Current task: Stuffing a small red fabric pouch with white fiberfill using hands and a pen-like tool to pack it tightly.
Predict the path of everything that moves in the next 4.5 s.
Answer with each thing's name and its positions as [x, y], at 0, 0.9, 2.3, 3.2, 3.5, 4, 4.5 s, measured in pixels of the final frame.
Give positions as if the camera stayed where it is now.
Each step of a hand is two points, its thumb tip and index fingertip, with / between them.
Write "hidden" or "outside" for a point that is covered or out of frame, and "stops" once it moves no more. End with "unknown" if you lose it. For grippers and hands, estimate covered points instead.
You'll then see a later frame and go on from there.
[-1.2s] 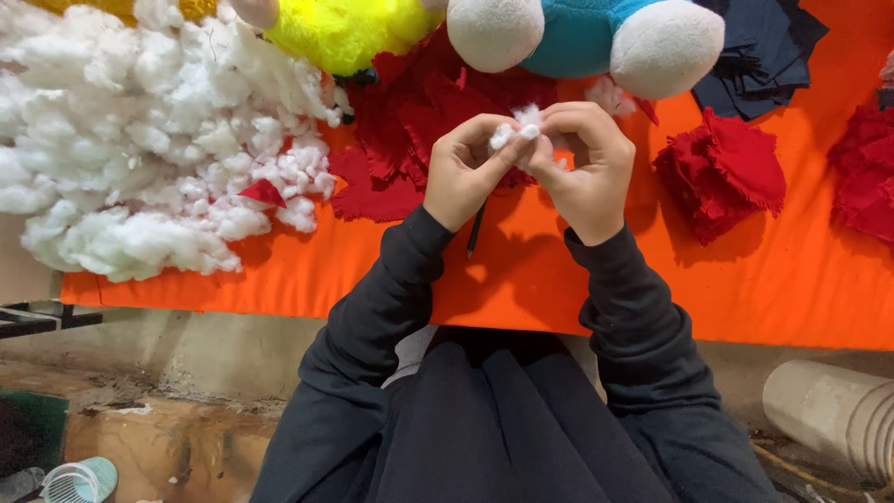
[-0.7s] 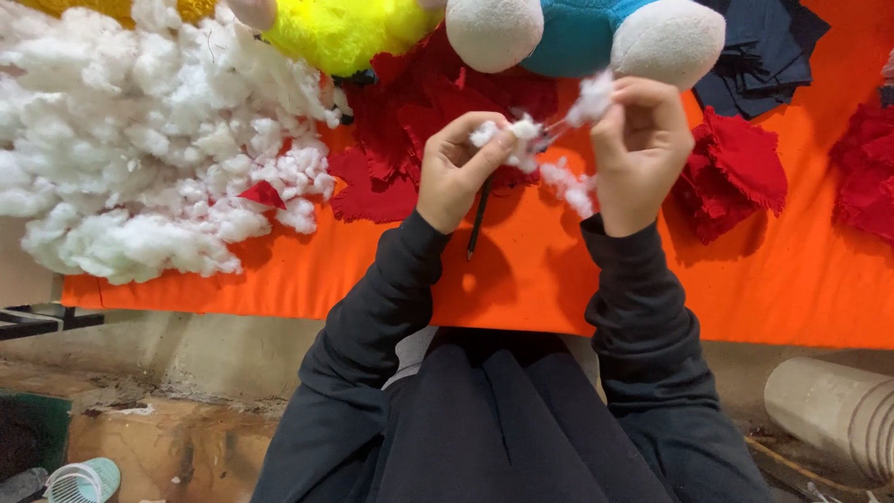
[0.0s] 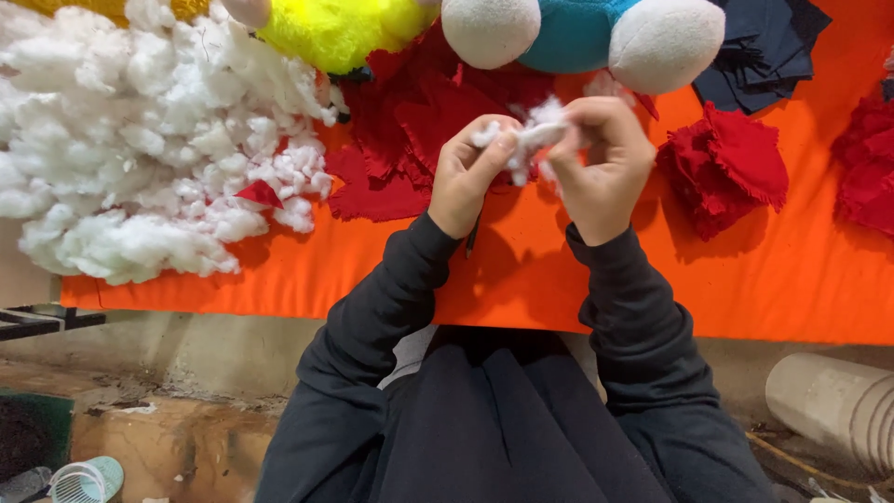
small white fiberfill tuft: [525, 136] [523, 144] [504, 131] stops
left hand: [514, 133]/[526, 131] [537, 154]/[535, 156] [523, 141]/[522, 123] [520, 146]/[525, 149] [522, 140]/[521, 145] [518, 136]/[519, 138] [518, 144]/[524, 141]
right hand: [567, 124]/[564, 116] [605, 107]/[598, 107] [537, 127]/[532, 126] [565, 118]/[559, 120] [533, 133]/[532, 136] stops

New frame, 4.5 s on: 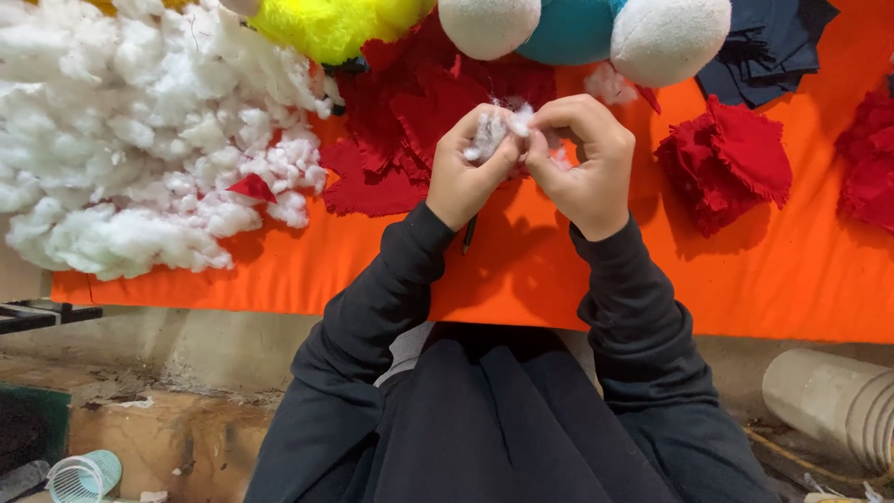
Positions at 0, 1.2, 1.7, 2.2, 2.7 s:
small white fiberfill tuft: [499, 130] [496, 126] [497, 135] [496, 128] [498, 112]
left hand: [516, 138]/[522, 135] [515, 128]/[519, 120] [516, 134]/[520, 134] [515, 129]/[522, 131] [488, 115]/[495, 101]
right hand: [536, 129]/[530, 130] [531, 123]/[527, 122] [539, 137]/[534, 134] [529, 128]/[529, 111] [557, 108]/[555, 98]

